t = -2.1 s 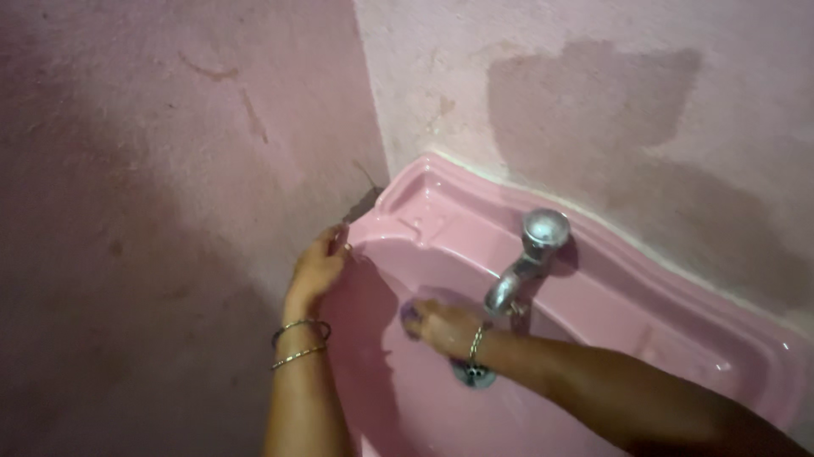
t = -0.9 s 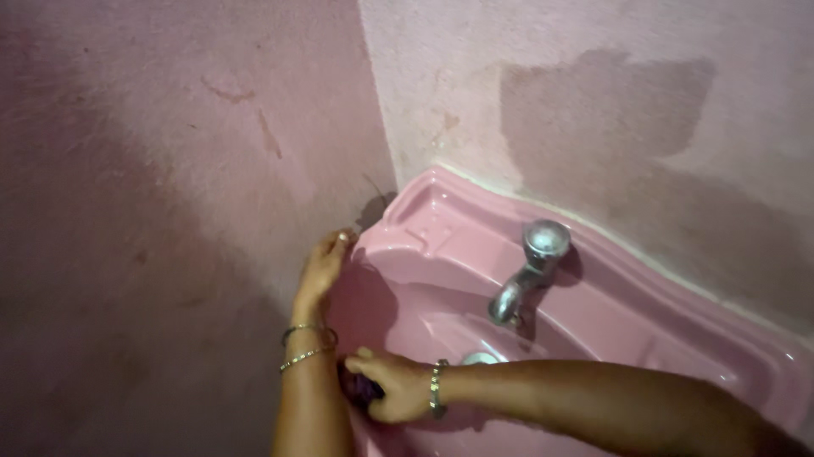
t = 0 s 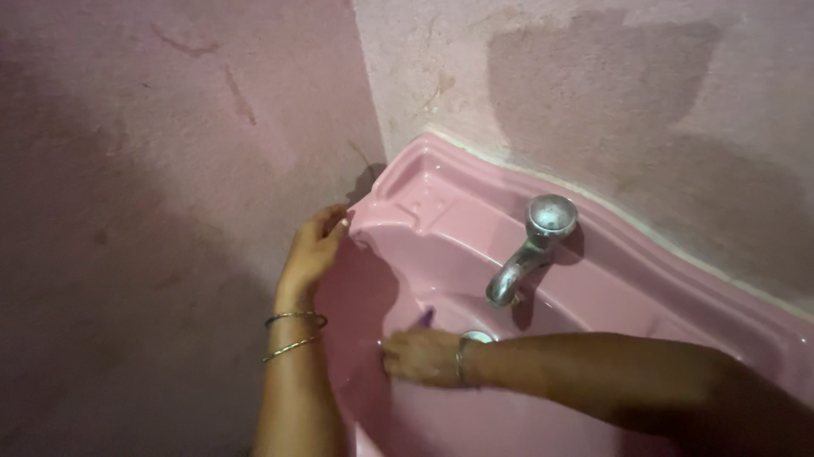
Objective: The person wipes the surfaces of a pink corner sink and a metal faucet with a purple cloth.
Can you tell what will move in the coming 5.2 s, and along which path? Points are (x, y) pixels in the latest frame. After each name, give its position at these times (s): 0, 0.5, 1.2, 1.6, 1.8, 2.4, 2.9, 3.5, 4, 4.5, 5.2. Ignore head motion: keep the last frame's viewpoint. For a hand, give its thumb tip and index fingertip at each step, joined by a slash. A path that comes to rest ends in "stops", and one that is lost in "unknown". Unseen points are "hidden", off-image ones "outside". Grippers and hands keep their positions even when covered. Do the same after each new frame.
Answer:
purple cloth: (424, 321) (463, 279) outside outside outside outside (583, 271) (569, 275) (465, 257) (527, 332) (488, 251)
left hand: (345, 219)/(344, 208) (343, 220)/(342, 207) (397, 261)/(390, 215) (407, 297)/(400, 236) (407, 296)/(402, 237) (401, 288)/(401, 235) (395, 291)/(399, 238) (425, 264)/(385, 214) (432, 273)/(388, 221) (433, 267)/(405, 222) (447, 212)/(459, 198)
right hand: (405, 369)/(396, 362) (466, 319)/(461, 300) outside (451, 420)/(429, 390) (423, 344)/(419, 336) outside (626, 331)/(572, 289) (585, 329)/(560, 300) (518, 322)/(494, 292) (539, 395)/(516, 372) (507, 249)/(490, 228)

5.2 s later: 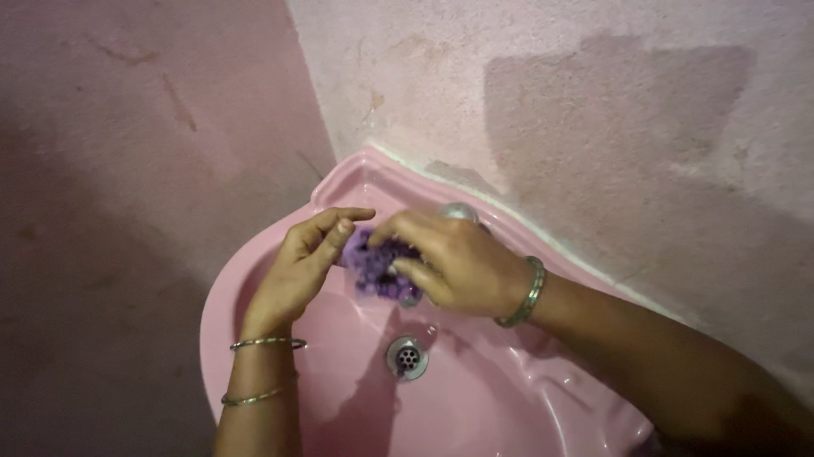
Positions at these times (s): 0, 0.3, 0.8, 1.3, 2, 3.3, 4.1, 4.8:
purple cloth: (379, 267) (372, 241) (396, 273) (427, 308) (441, 318) (431, 327) (382, 234) (430, 275)
left hand: (354, 230)/(370, 217) (370, 245)/(372, 213) (411, 289)/(395, 267) (415, 309)/(424, 286) (432, 315)/(432, 297) (422, 308)/(418, 298) (377, 243)/(373, 223) (429, 294)/(436, 270)
right hand: (397, 265)/(380, 245) (392, 253)/(393, 222) (420, 254)/(417, 229) (428, 265)/(416, 238) (431, 271)/(418, 242) (428, 279)/(415, 243) (440, 217)/(424, 205) (440, 219)/(429, 206)

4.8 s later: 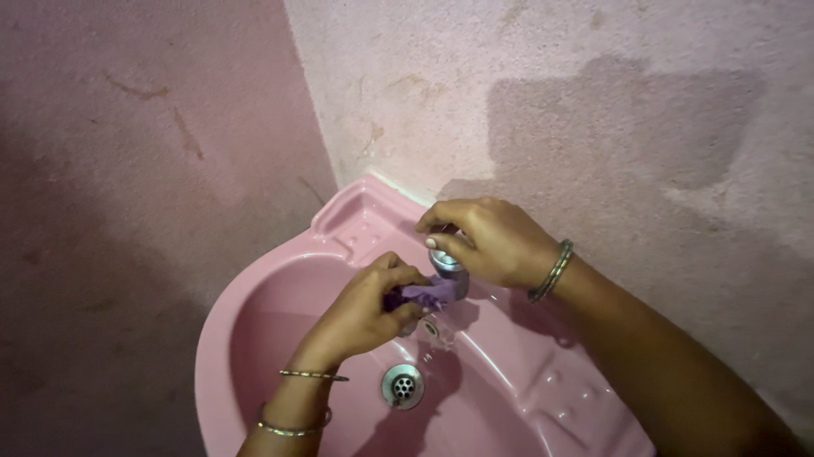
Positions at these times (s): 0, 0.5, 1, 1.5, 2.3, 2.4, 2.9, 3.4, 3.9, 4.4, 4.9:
purple cloth: (424, 296) (390, 250) (448, 234) (433, 261) (447, 227) (444, 233) (417, 309) (427, 326) (437, 343) (386, 244) (413, 265)
left hand: (422, 315)/(429, 292) (419, 277)/(400, 239) (435, 316)/(412, 269) (430, 336)/(408, 312) (389, 336)/(381, 308) (386, 333)/(384, 301) (382, 319)/(379, 284) (380, 321)/(378, 284) (360, 307)/(356, 272) (391, 267)/(382, 220) (409, 298)/(416, 250)
right hand: (434, 243)/(424, 229) (409, 267)/(392, 218) (441, 226)/(432, 209) (419, 239)/(414, 235) (439, 223)/(452, 186) (440, 228)/(448, 197) (395, 316)/(413, 287) (442, 331)/(446, 320) (438, 315)/(421, 301) (388, 265)/(394, 244) (428, 256)/(425, 245)

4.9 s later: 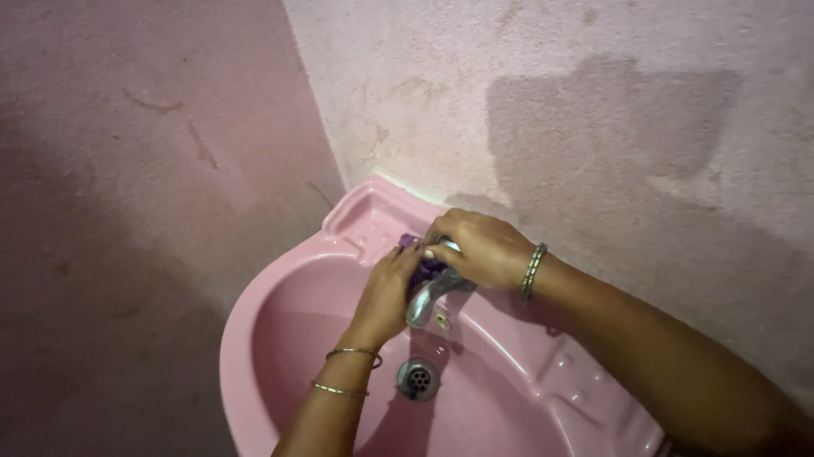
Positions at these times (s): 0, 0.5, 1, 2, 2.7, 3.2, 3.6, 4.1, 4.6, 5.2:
purple cloth: (422, 261) (399, 241) (415, 248) (422, 255) (419, 257) (392, 246) (403, 246) (419, 257) (415, 258) (410, 259)
left hand: (420, 293)/(424, 247) (399, 262)/(399, 241) (407, 272)/(424, 252) (424, 290)/(439, 271) (425, 289)/(442, 268) (385, 269)/(390, 255) (391, 265)/(401, 252) (415, 280)/(428, 265) (425, 293)/(438, 269) (405, 279)/(409, 260)
right hand: (436, 252)/(432, 241) (433, 250)/(434, 246) (437, 256)/(437, 249) (433, 254)/(432, 249) (432, 255)/(433, 250) (431, 254)/(435, 249) (430, 260)/(433, 252) (430, 259)/(432, 251) (431, 261)/(434, 254) (455, 244)/(437, 233)

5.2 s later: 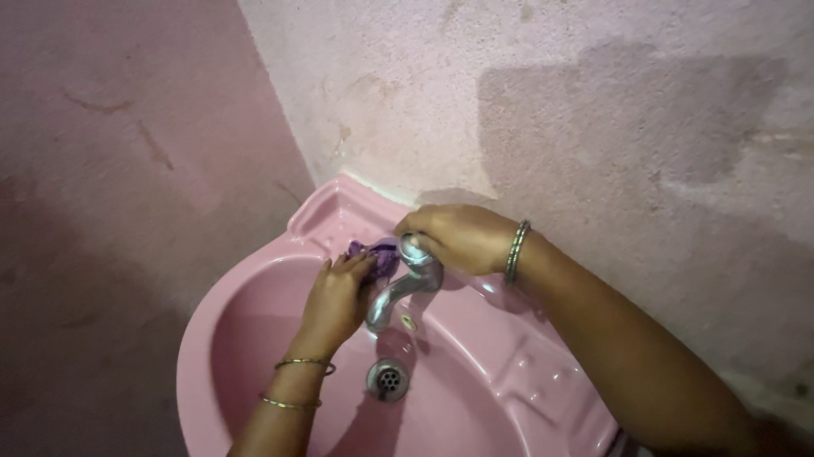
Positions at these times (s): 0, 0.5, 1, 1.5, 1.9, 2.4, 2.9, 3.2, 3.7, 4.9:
purple cloth: (376, 259) (385, 261) (476, 296) (478, 301) (503, 321) (504, 331) (504, 337) (461, 299) (456, 295) (472, 297)
left hand: (372, 280)/(376, 260) (381, 293)/(370, 276) (451, 332)/(465, 299) (447, 326)/(462, 295) (473, 351)/(482, 324) (477, 366)/(482, 334) (484, 370)/(486, 334) (449, 337)/(450, 303) (451, 329)/(445, 295) (462, 335)/(467, 301)
right hand: (416, 244)/(399, 233) (429, 249)/(400, 234) (439, 239)/(408, 227) (434, 238)/(403, 229) (431, 241)/(406, 231) (427, 246)/(402, 230) (423, 247)/(405, 234) (431, 253)/(405, 228) (432, 247)/(405, 229) (446, 244)/(406, 228)

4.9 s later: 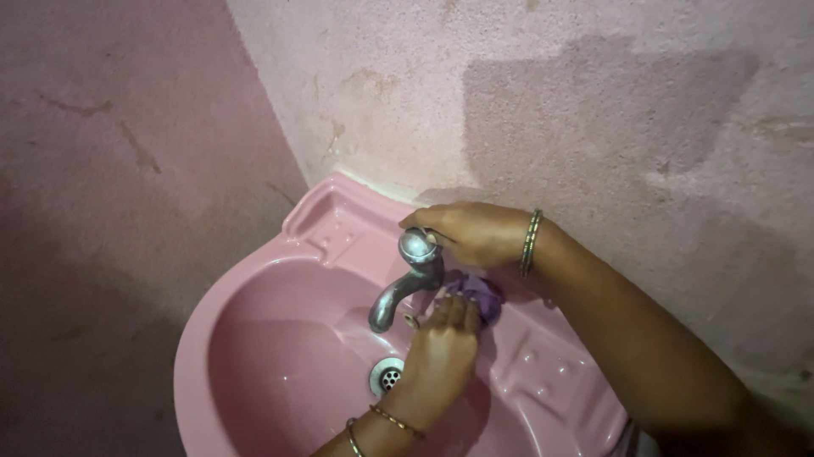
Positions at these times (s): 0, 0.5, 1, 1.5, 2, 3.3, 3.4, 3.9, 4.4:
purple cloth: (473, 298) (562, 360) (548, 379) (575, 394) (476, 355) (389, 265) (396, 272) (381, 260) (374, 257)
left hand: (464, 337)/(468, 303) (533, 396)/(558, 362) (534, 417)/(527, 404) (533, 429)/(573, 407) (439, 367)/(485, 360) (382, 285)/(388, 268) (393, 284)/(401, 264) (372, 280)/(376, 261) (368, 276)/(376, 261)
right hand: (446, 247)/(404, 232) (427, 244)/(403, 237) (429, 243)/(404, 235) (430, 251)/(402, 241) (432, 249)/(407, 242) (422, 263)/(397, 250) (420, 270)/(398, 253) (430, 284)/(386, 249) (436, 283)/(390, 248)

